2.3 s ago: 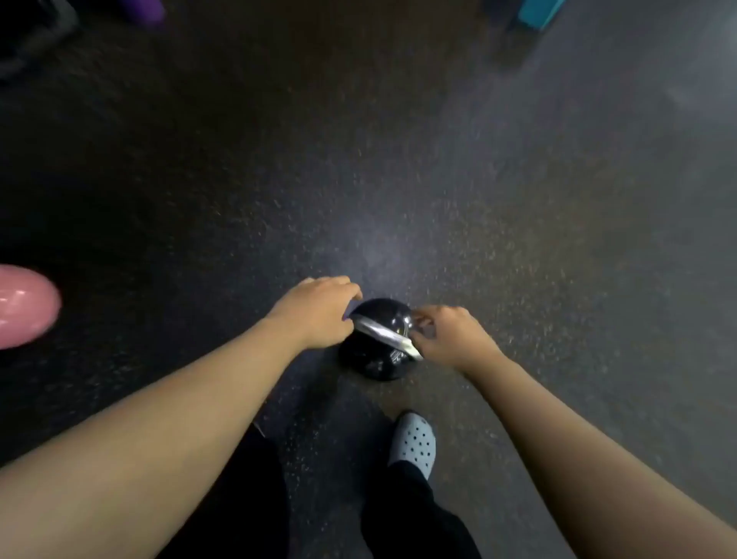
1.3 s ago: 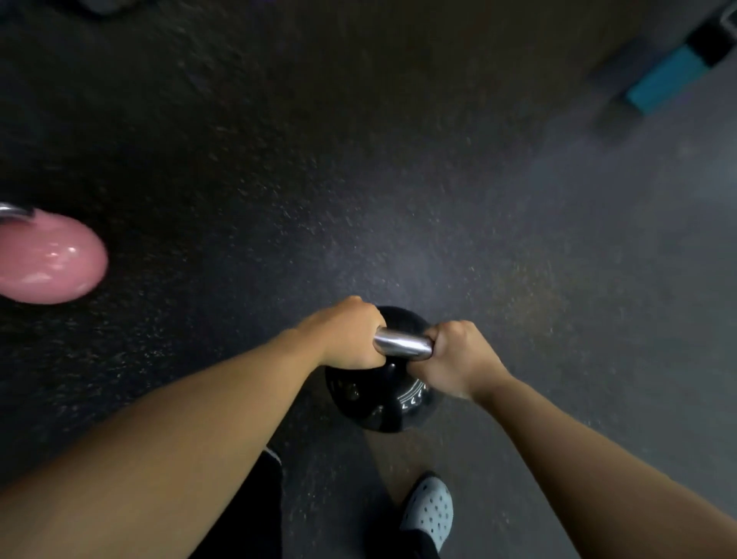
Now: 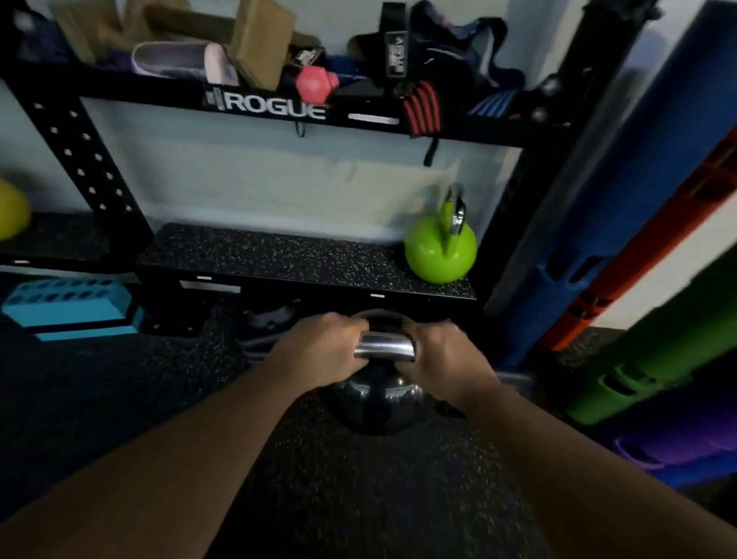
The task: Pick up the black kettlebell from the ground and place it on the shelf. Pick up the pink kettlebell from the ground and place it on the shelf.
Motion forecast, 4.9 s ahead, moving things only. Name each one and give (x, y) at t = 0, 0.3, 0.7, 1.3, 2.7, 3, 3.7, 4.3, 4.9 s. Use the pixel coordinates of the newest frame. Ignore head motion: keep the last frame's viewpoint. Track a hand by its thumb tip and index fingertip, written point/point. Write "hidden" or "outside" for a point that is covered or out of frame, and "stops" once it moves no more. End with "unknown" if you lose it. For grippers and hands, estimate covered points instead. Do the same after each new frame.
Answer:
black kettlebell: (381, 378) (352, 279) (353, 232) (353, 229) hidden hidden hidden (335, 212) (335, 212)
pink kettlebell: outside outside outside outside outside outside (186, 524) (179, 262) (215, 230)
left hand: (361, 347)/(359, 336) (338, 252)/(342, 243) (341, 212)/(343, 202) (342, 201)/(339, 195) outside outside (131, 532)/(133, 525) (143, 237)/(141, 231) (196, 199)/(199, 188)
right hand: (394, 352)/(395, 337) (365, 259)/(359, 233) (365, 212)/(364, 202) (362, 203)/(366, 196) outside outside (167, 514)/(181, 502) (173, 242)/(173, 236) (217, 200)/(220, 195)

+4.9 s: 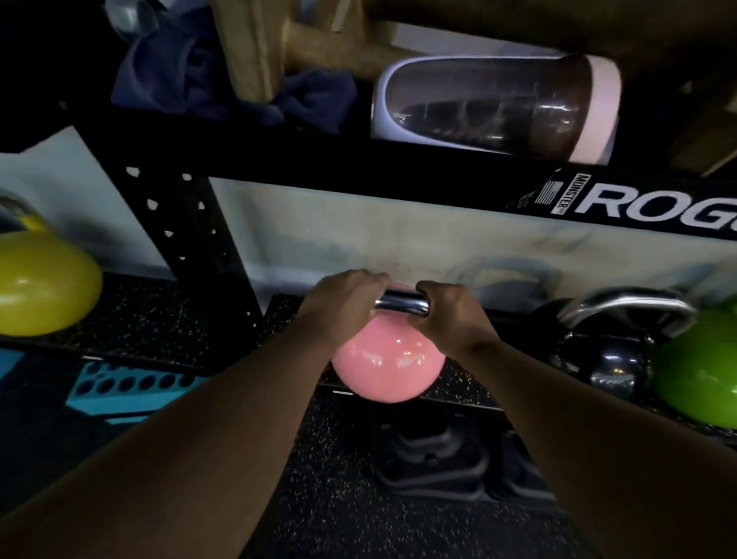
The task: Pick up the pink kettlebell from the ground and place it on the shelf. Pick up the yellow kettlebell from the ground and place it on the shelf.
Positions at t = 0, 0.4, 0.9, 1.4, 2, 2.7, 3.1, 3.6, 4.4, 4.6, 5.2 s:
pink kettlebell: (388, 348) (393, 334) (383, 323) stops
yellow kettlebell: outside outside outside outside outside outside outside outside (61, 316) (104, 307) (131, 296)
left hand: (372, 308)/(379, 290) (382, 276)/(385, 268) (335, 306)/(333, 260) outside unknown
right hand: (412, 315)/(414, 304) (419, 284)/(420, 277) (370, 291)/(358, 246) (14, 528)/outside unknown

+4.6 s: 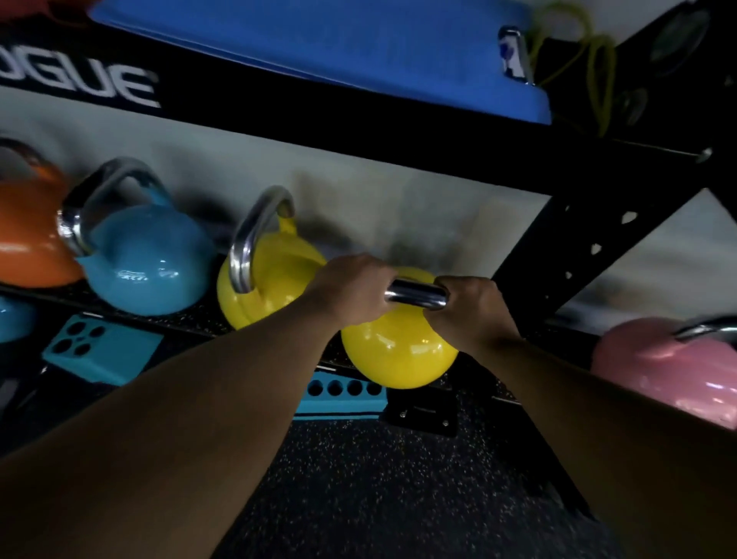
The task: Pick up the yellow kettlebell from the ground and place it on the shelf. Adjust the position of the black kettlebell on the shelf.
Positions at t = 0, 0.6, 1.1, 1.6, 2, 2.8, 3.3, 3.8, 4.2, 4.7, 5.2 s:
yellow kettlebell: (400, 331) (403, 318) (403, 317) (389, 319) stops
left hand: (389, 299)/(385, 288) (399, 265)/(394, 259) (394, 276)/(401, 238) (482, 341)/(500, 301) outside outside outside outside outside outside outside
right hand: (433, 304)/(434, 307) (440, 271)/(435, 264) (436, 284)/(440, 242) (568, 366)/(549, 320) outside outside outside outside outside outside outside

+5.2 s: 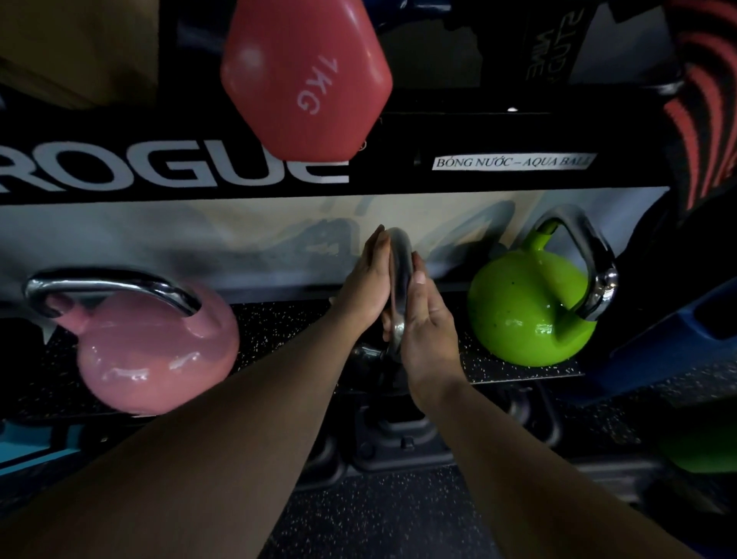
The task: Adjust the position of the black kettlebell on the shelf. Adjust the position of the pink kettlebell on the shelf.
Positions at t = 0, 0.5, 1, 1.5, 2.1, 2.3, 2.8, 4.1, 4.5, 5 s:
black kettlebell: (382, 337) (382, 338) (382, 342) (371, 321) stops
pink kettlebell: (154, 345) (154, 345) (154, 345) (154, 345) (160, 348) (158, 343) (114, 349) (118, 351) (117, 346) (106, 338)
left hand: (381, 230)/(383, 222) (388, 229)/(391, 228) (384, 232)/(386, 226) (300, 254)/(295, 234) (37, 275)/(44, 284) (45, 250)/(71, 264) (33, 242)/(94, 261) (27, 243)/(95, 266) (23, 247)/(76, 258) outside
right hand: (413, 277)/(403, 254) (414, 272)/(406, 248) (415, 273)/(406, 248) (339, 265)/(339, 220) (78, 285)/(127, 268) (69, 289)/(108, 275) (7, 287)/(44, 261) (22, 287)/(53, 262) (9, 285)/(38, 260) outside

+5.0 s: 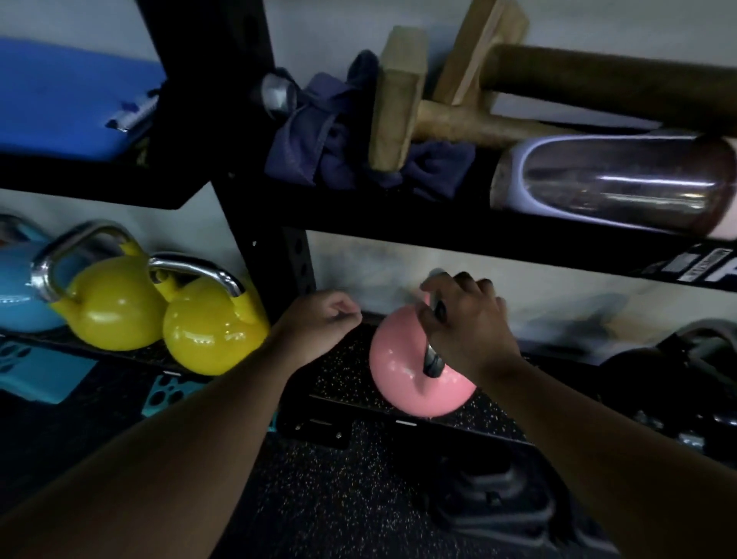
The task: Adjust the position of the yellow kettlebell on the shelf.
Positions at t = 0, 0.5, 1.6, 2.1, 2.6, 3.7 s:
left hand: (359, 316)/(359, 316) (167, 268)/(167, 266) (189, 236)/(212, 241) (194, 231)/(216, 236) (195, 233)/(216, 237) (191, 234)/(203, 237)
right hand: (423, 310)/(426, 288) (204, 297)/(210, 289) (190, 263)/(195, 254) (177, 263)/(190, 249) stops

